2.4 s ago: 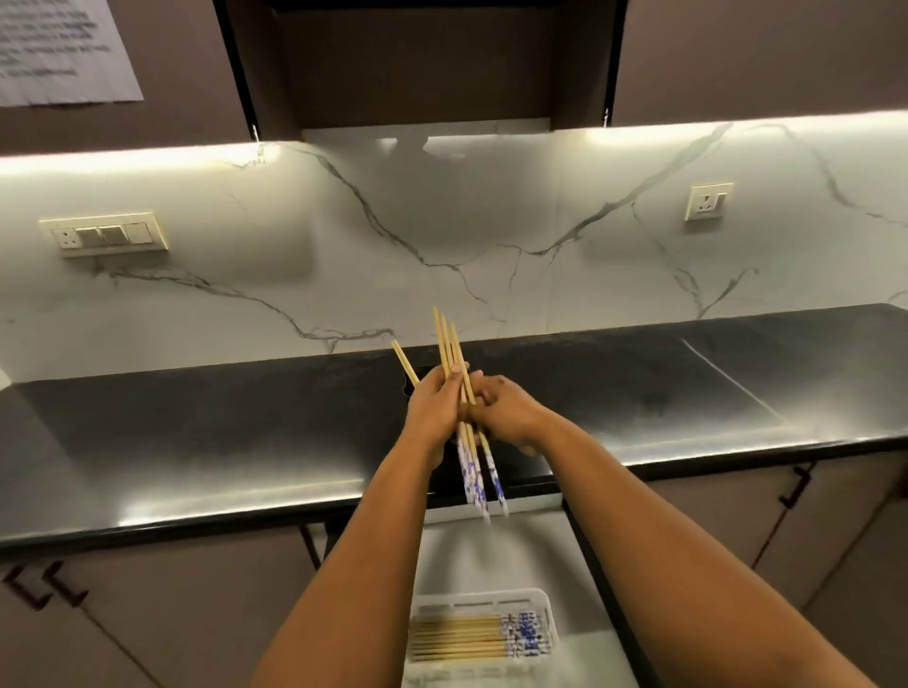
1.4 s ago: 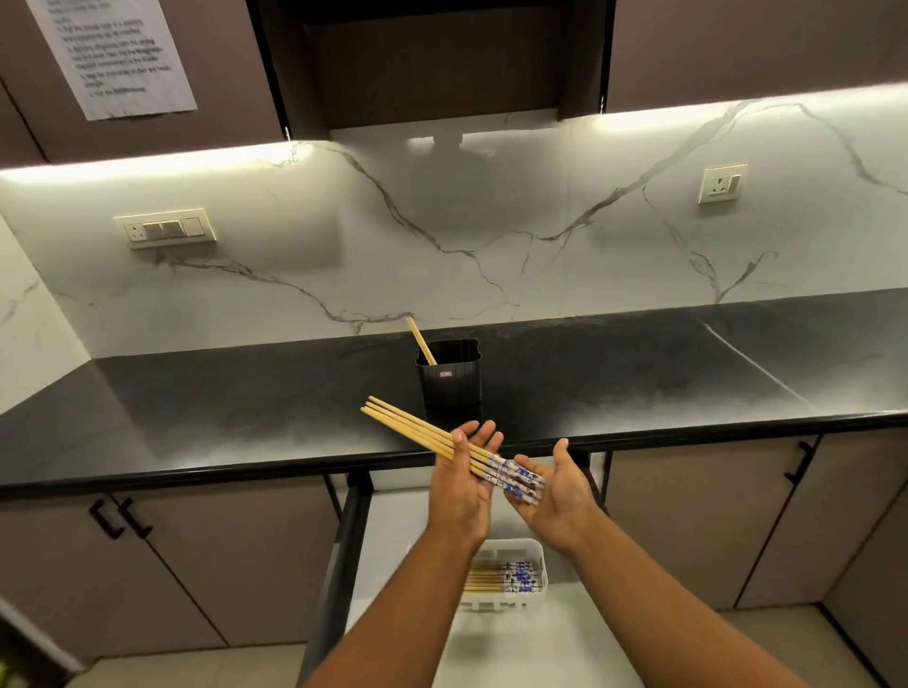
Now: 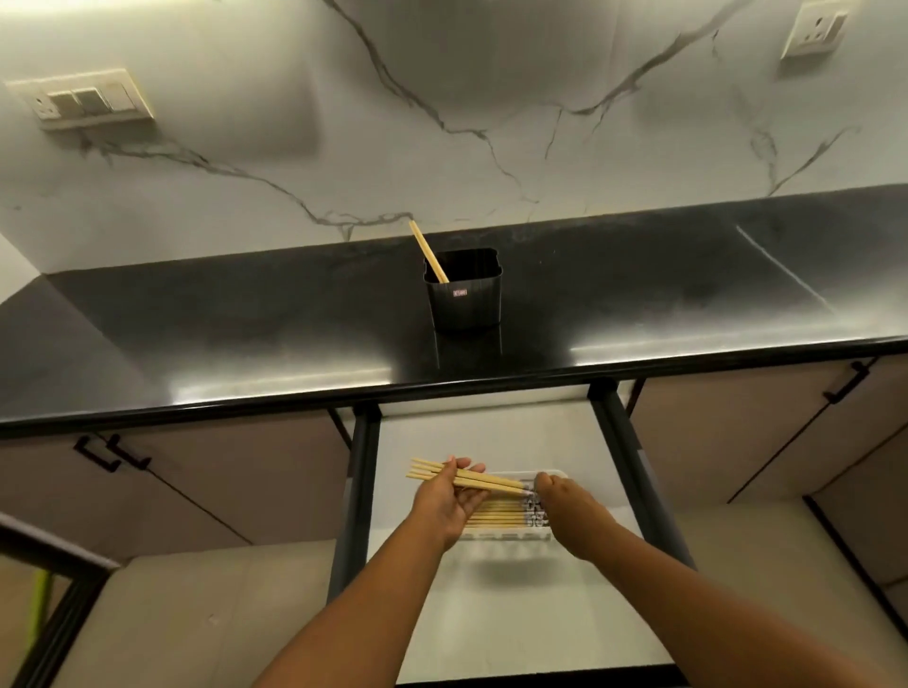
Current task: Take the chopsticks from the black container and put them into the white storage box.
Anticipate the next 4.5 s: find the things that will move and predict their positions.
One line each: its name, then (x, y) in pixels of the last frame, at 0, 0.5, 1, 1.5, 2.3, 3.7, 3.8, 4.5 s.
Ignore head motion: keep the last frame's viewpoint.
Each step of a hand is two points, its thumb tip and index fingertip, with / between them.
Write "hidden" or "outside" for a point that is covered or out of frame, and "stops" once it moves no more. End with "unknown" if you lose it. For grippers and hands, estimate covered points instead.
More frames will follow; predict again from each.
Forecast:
larger bunch of wooden chopsticks with blue-white ends: (478, 481) (490, 495) (490, 514) (491, 513) hidden hidden hidden hidden
smaller bunch of wooden chopsticks with blue-white ends: (433, 260) (433, 260) (433, 260) (433, 260) (433, 260) (428, 231) (427, 193) (508, 414)
left hand: (451, 463)/(468, 468) (458, 503)/(457, 474) (451, 515)/(455, 503) (468, 508)/(459, 511) (487, 393)/(472, 358) (419, 256)/(412, 246) (417, 237)/(409, 229) (489, 358)/(507, 360)
right hand: (539, 513)/(533, 488) (541, 508)/(540, 486) (543, 511)/(536, 492) (543, 515)/(530, 503) (516, 392)/(512, 377) (435, 245)/(436, 247) (438, 203)/(437, 210) (497, 417)/(491, 422)

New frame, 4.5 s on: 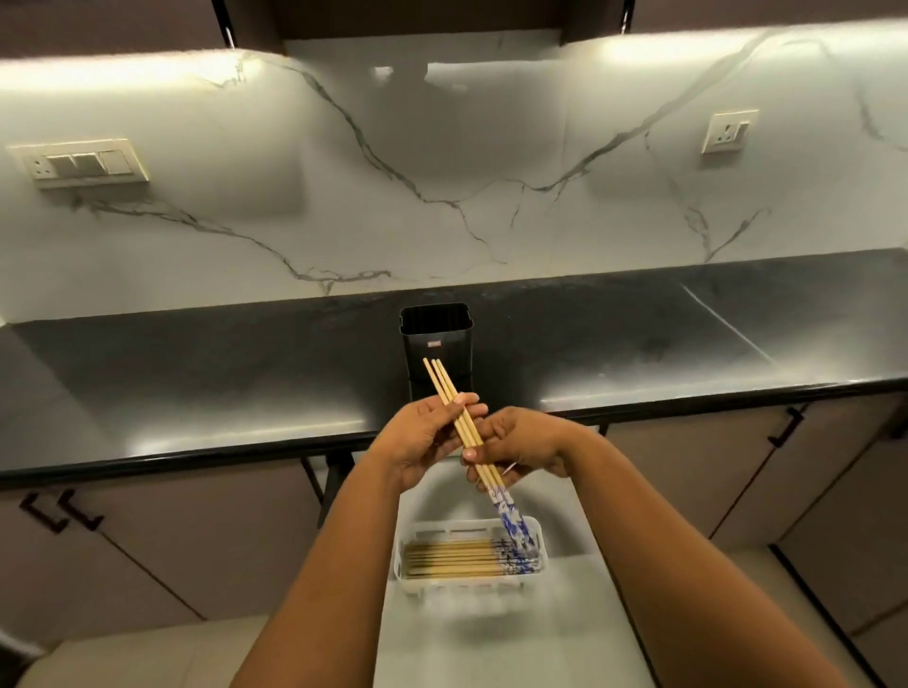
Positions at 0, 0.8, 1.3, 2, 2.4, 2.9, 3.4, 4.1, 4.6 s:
smaller bunch of wooden chopsticks with blue-white ends: (477, 451) (420, 485) (449, 529) hidden hidden hidden hidden hidden hidden
left hand: (460, 401)/(476, 403) (410, 474)/(418, 469) (415, 514)/(423, 516) (398, 540)/(407, 544) (400, 536)/(403, 535) (395, 517)/(396, 526) (392, 519)/(393, 533) (392, 530)/(392, 549) (404, 559)/(406, 555)
right hand: (467, 455)/(462, 461) (520, 451)/(515, 453) (476, 545)/(480, 534) (498, 537)/(499, 534) (543, 521)/(530, 537) (551, 511)/(548, 528) (552, 513)/(556, 528) (555, 518)/(561, 537) (533, 551)/(536, 548)

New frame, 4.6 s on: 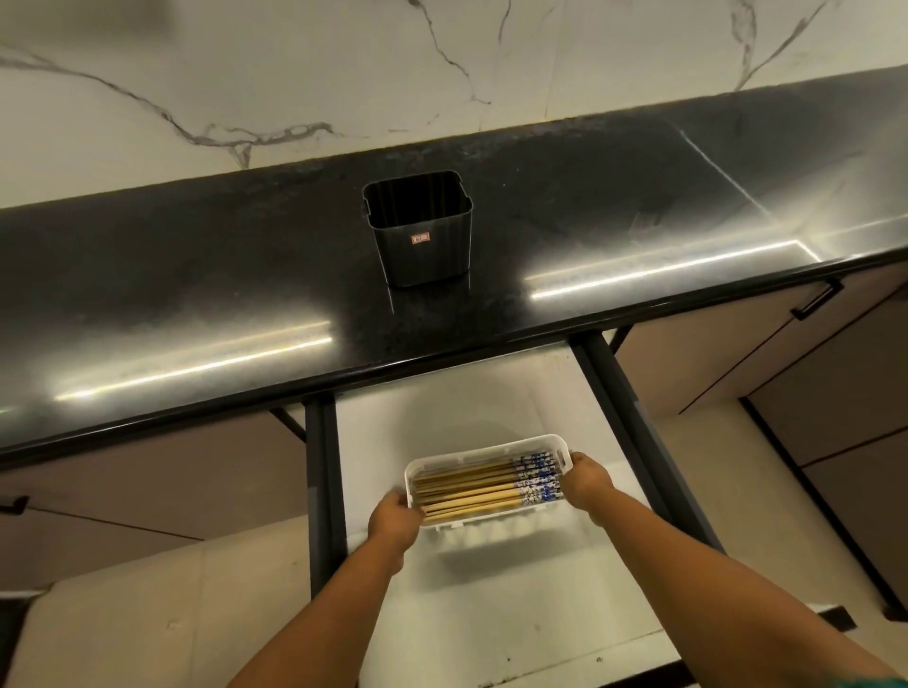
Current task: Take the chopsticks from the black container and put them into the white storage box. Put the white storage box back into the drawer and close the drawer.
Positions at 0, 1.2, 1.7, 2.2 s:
white plastic storage box: (490, 484) (519, 537) (519, 537) hidden
kitchen drawer with black handle: (497, 522) (528, 573) (492, 452) (464, 392)
left hand: (419, 506)/(420, 499) outside (435, 540)/(364, 531) (327, 403)/(375, 394)
right hand: (560, 474)/(561, 466) outside/(670, 657) (623, 475)/(635, 459) (582, 356)/(536, 350)

